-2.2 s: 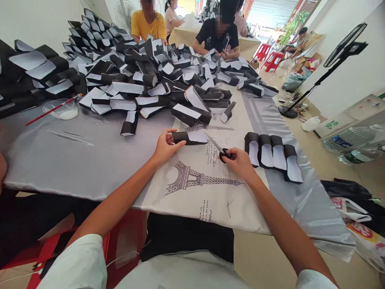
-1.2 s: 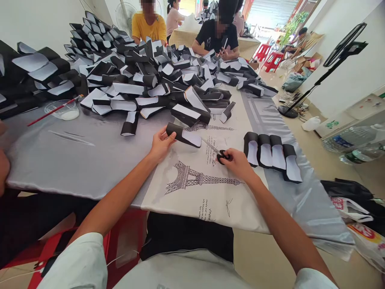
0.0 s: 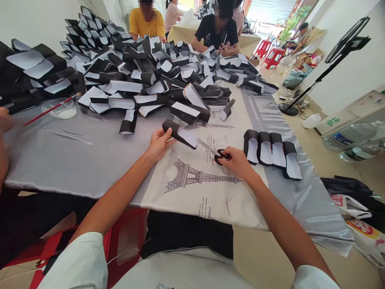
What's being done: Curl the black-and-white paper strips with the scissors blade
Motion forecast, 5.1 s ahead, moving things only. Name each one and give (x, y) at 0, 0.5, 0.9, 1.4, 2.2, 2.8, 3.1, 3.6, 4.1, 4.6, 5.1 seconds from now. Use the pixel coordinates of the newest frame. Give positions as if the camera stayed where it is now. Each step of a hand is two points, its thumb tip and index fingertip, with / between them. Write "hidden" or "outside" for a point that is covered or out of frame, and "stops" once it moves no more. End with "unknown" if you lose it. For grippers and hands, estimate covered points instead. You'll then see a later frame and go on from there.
black-and-white paper slipper: (180, 134) (180, 134) (180, 134) (181, 135) (181, 136) (181, 136) (180, 139) (181, 144) (181, 146) (182, 148) (179, 149)
black-handled scissors: (214, 152) (214, 152) (214, 154) (215, 154) (215, 153) (213, 154) (213, 154) (210, 157) (208, 159) stops
left hand: (174, 127)/(175, 129) (173, 127)/(174, 129) (173, 127)/(174, 129) (174, 127)/(175, 129) (174, 127)/(176, 130) (174, 126)/(174, 128) (174, 126)/(175, 129) (178, 129)/(181, 133) (180, 130)/(183, 135) (182, 132)/(187, 138) (182, 132)/(188, 133)
right hand: (217, 159)/(225, 161) (217, 158)/(226, 162) (215, 161)/(223, 162) (216, 160)/(225, 162) (213, 161)/(223, 160) (215, 161)/(222, 160) (214, 161)/(221, 162) (213, 164)/(219, 163) (210, 167)/(217, 162) (211, 166)/(217, 167) (210, 164)/(219, 167)

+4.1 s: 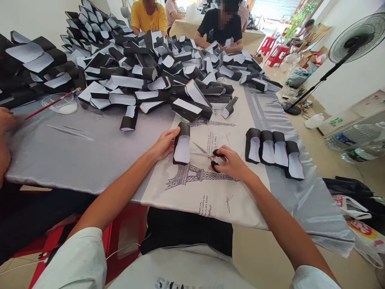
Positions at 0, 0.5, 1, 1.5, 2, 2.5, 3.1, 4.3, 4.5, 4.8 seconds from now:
right hand: (211, 165)/(218, 160) (212, 164)/(218, 165) (211, 162)/(220, 165) (209, 164)/(221, 166) (207, 166)/(218, 168) (208, 165)/(219, 169) (208, 166)/(219, 170) (208, 167)/(217, 164) stops

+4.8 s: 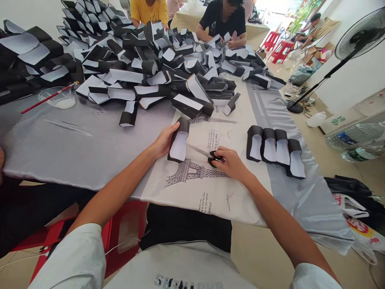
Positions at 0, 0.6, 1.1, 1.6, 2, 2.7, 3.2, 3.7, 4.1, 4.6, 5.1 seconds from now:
left hand: (180, 122)/(184, 130) (180, 121)/(184, 129) (179, 121)/(184, 129) (179, 121)/(184, 129) (181, 124)/(187, 124) (178, 120)/(186, 120) (181, 123)/(185, 122) (187, 127)/(191, 126) (187, 127)/(192, 127) (187, 127)/(191, 128) (184, 124)/(183, 129)

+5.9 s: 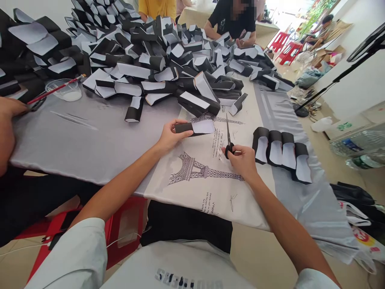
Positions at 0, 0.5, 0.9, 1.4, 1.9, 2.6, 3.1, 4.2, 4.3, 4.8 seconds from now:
black-handled scissors: (229, 140) (222, 146) (216, 149) (216, 148) (216, 148) (218, 148) (233, 142) (223, 145) stops
left hand: (193, 133)/(187, 124) (193, 142)/(192, 127) stops
right hand: (222, 149)/(231, 158) (220, 152)/(228, 159) (216, 156)/(227, 162) (215, 156)/(223, 159) (216, 154)/(224, 159) (216, 155)/(223, 157) (222, 145)/(224, 154) unknown

